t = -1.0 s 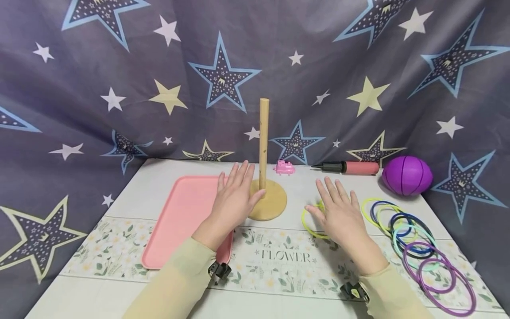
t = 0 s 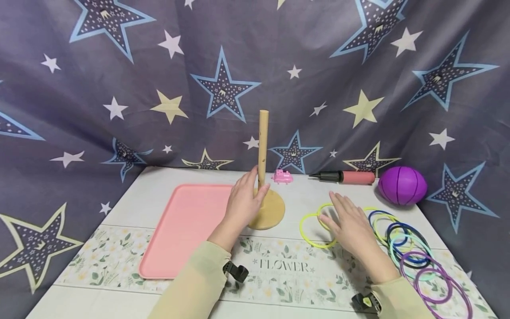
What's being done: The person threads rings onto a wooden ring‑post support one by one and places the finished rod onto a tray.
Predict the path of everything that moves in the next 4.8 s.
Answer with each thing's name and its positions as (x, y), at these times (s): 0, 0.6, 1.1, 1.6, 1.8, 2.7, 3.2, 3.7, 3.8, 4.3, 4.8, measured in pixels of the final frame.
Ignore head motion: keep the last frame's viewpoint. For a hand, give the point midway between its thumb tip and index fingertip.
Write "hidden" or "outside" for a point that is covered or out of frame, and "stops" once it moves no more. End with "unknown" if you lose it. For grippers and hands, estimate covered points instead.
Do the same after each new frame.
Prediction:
wooden ring post with round base: (261, 188) (261, 187) (268, 190) (278, 196) stops
yellow plastic ring: (335, 218) (335, 218) (335, 218) (335, 218) (335, 218) (335, 218) (335, 218) (335, 225) (335, 225) (329, 215) (330, 178)
left hand: (258, 174) (259, 178) (264, 190) (272, 197) (269, 200) (255, 215) stops
right hand: (320, 202) (327, 203) (328, 209) (330, 214) (330, 216) (337, 211) (338, 213) (341, 216) (341, 216) (338, 203) (343, 172)

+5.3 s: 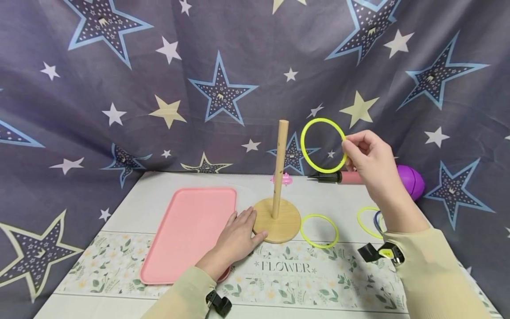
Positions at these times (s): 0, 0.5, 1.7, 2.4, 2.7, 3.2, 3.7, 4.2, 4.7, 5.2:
yellow plastic ring: (324, 145) (308, 131) (283, 160) (280, 181) (281, 188) (280, 199) (280, 209) (279, 215) (279, 216) (278, 218)
right hand: (336, 144) (322, 131) (296, 157) (291, 177) (291, 184) (290, 195) (290, 204) (289, 208) stops

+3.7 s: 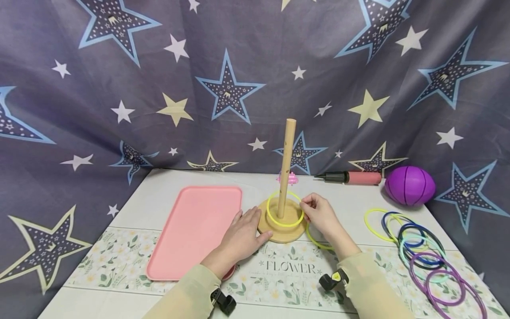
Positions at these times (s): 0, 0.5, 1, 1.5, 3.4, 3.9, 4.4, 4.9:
right hand: (296, 204) (295, 208) (294, 208) (293, 210) (322, 204) (330, 208) (333, 212) (333, 218)

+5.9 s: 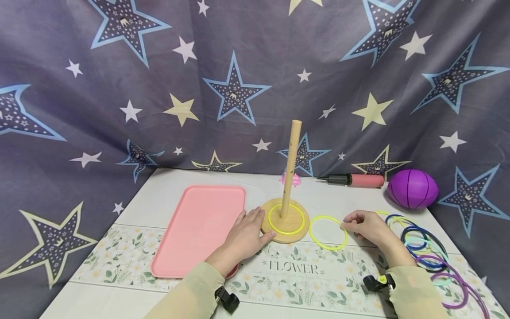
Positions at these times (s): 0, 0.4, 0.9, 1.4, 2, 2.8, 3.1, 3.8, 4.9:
yellow plastic ring: (328, 233) (328, 232) (328, 232) (331, 233) (339, 240) (341, 231) (341, 229) (341, 215) (340, 166)
right hand: (337, 224) (336, 225) (336, 227) (337, 226) (338, 224) (340, 220) (340, 218) (343, 205) (347, 157)

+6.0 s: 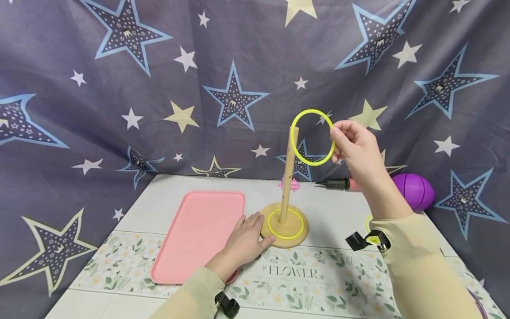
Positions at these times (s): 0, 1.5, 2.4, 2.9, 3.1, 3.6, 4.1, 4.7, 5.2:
yellow plastic ring: (312, 137) (295, 156) (292, 182) (291, 196) (290, 199) (288, 210) (287, 219) stops
right hand: (323, 132) (307, 151) (302, 176) (300, 189) (298, 192) (298, 203) (296, 210) stops

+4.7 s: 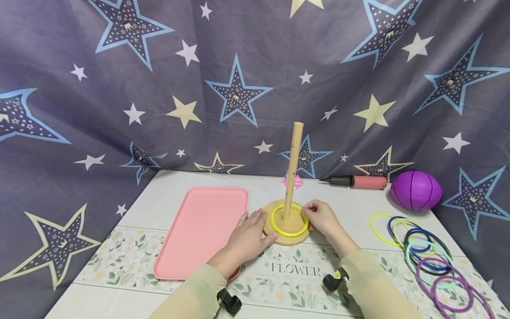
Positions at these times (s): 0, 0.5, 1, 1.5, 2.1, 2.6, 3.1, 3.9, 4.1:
bunch of purple rings: (454, 292) (454, 292) (454, 292) (454, 292) (454, 292) (454, 292) (454, 292) (448, 290) (442, 287)
right hand: (298, 210) (297, 210) (297, 207) (314, 205) (362, 215) (409, 232) (439, 255) (416, 260) (409, 254)

